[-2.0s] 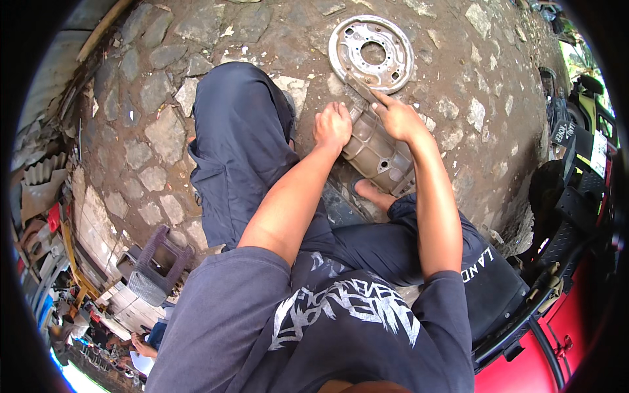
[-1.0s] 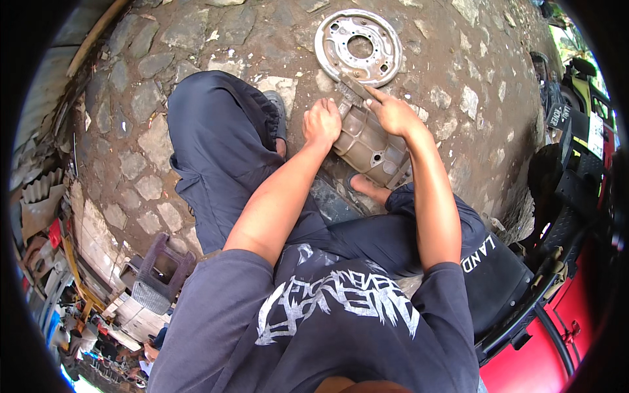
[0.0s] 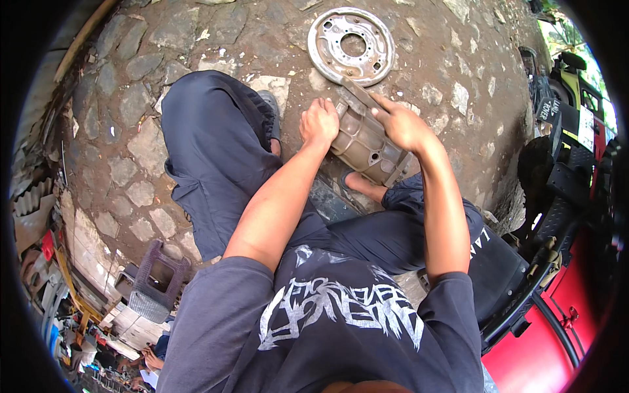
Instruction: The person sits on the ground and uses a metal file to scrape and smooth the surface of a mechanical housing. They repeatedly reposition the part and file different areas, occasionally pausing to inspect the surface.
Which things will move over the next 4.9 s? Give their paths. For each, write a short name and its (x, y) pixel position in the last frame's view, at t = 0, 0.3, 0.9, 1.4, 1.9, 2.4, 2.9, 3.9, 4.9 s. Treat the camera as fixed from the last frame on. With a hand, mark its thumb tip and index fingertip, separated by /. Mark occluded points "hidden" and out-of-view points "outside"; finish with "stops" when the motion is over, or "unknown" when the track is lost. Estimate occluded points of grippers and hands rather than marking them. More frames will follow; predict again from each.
wooden-handled wire brush: (365, 98) (375, 120) (369, 108) (390, 123) (372, 107) (381, 114) (370, 111) (369, 101) (381, 112)
right hand: (374, 111)/(373, 93) (384, 138)/(387, 119) (382, 115)/(379, 105) (407, 131)/(404, 119) (384, 111)/(381, 101) (390, 122)/(391, 108) (382, 119)/(384, 105) (382, 115)/(383, 108) (401, 116)/(396, 107)

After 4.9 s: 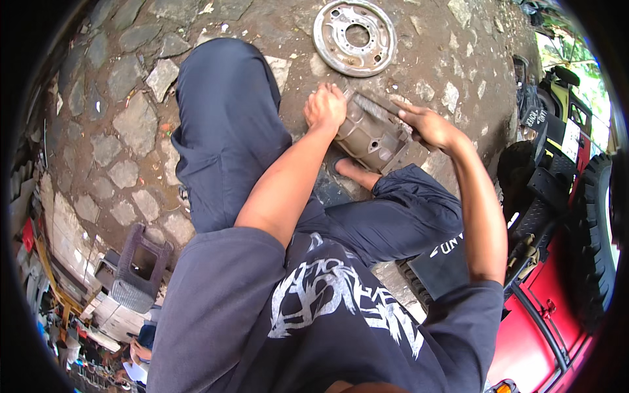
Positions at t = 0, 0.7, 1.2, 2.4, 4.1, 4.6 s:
wooden-handled wire brush: (384, 104) (365, 87) (366, 125) (369, 114) (372, 134) (366, 127)
ribbed metal gearbox housing: (371, 135) (362, 133) (366, 130) (364, 124) stops
right hand: (404, 110)/(398, 101) (369, 105)/(375, 91) (376, 152)/(383, 127) (368, 135)/(379, 117) (374, 156)/(387, 131) (363, 155)/(379, 134)

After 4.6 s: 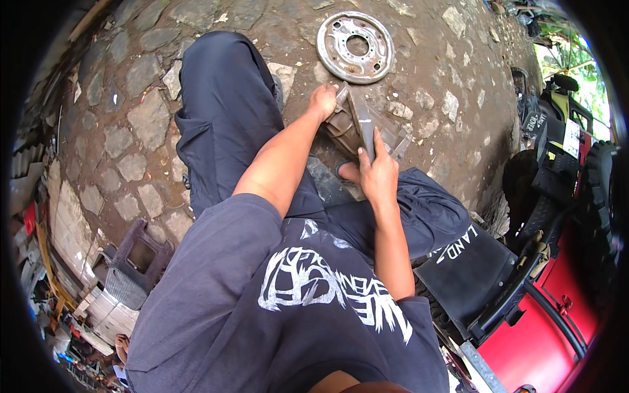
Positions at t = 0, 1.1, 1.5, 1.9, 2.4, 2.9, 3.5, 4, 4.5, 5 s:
wooden-handled wire brush: (364, 120) (362, 93) (364, 84) (364, 84) (365, 79) (365, 82) (361, 86) (361, 87) (339, 75) (361, 83)
right hand: (361, 146)/(376, 127) (354, 118)/(380, 105) (353, 104)/(379, 94) (351, 116)/(377, 100) (351, 112)/(375, 93) (349, 109)/(376, 93) (346, 110)/(373, 98) (346, 112)/(373, 100) (334, 98)/(355, 83) (346, 114)/(367, 93)

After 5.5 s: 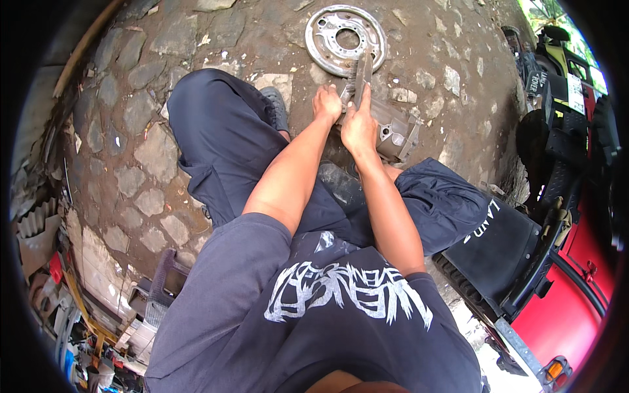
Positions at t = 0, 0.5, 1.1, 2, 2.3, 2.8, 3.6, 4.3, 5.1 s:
wooden-handled wire brush: (363, 81) (362, 86) (365, 92) (368, 88) (362, 81) (367, 84) (364, 86) (376, 92) (363, 83)
left hand: (331, 84)/(330, 90) (326, 84)/(326, 90) (325, 86)/(321, 91) (323, 88)/(322, 94) (324, 87)/(321, 92) (324, 86)/(319, 91) (323, 85)/(318, 92) (318, 87)/(314, 93) (323, 88)/(319, 92)
right hand: (352, 108)/(373, 87) (357, 112)/(374, 93) (366, 113)/(376, 89) (378, 101)/(375, 81) (369, 91)/(367, 75) (382, 96)/(377, 85) (381, 95)/(373, 83) (381, 99)/(377, 85) (371, 95)/(370, 82)

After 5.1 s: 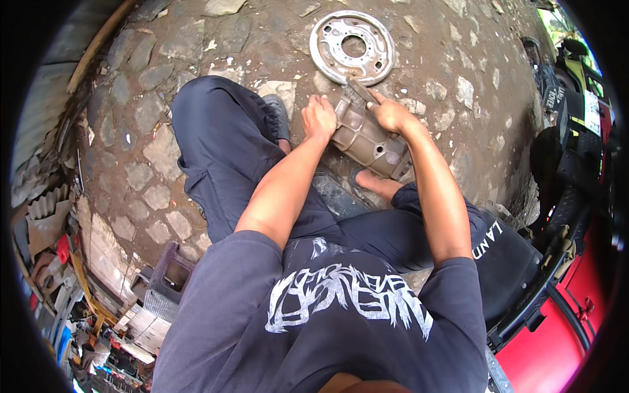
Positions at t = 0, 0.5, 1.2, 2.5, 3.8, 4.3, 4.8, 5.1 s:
wooden-handled wire brush: (364, 94) (366, 97) (384, 116) (355, 87) (358, 127) (359, 122) (370, 122) (379, 131)
right hand: (370, 107)/(372, 93) (378, 109)/(374, 93) (398, 130)/(393, 108) (362, 107)/(368, 89) (358, 154)/(370, 132) (361, 149)/(373, 125) (369, 152)/(387, 133) (371, 157)/(391, 137)

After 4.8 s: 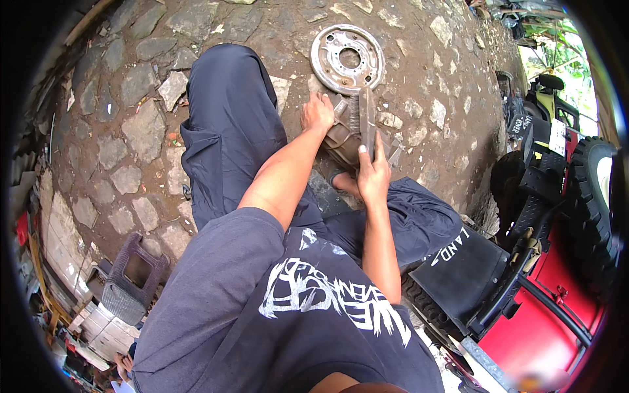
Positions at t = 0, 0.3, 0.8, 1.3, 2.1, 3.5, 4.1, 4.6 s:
wooden-handled wire brush: (367, 122) (373, 131) (353, 108) (359, 107) (353, 114) (358, 101) (359, 101) (361, 128)
right hand: (363, 148)/(379, 134) (364, 153)/(381, 139) (331, 133)/(361, 119) (332, 133)/(363, 117) (332, 138)/(362, 119) (338, 134)/(365, 112) (342, 127)/(367, 107) (367, 153)/(376, 131)

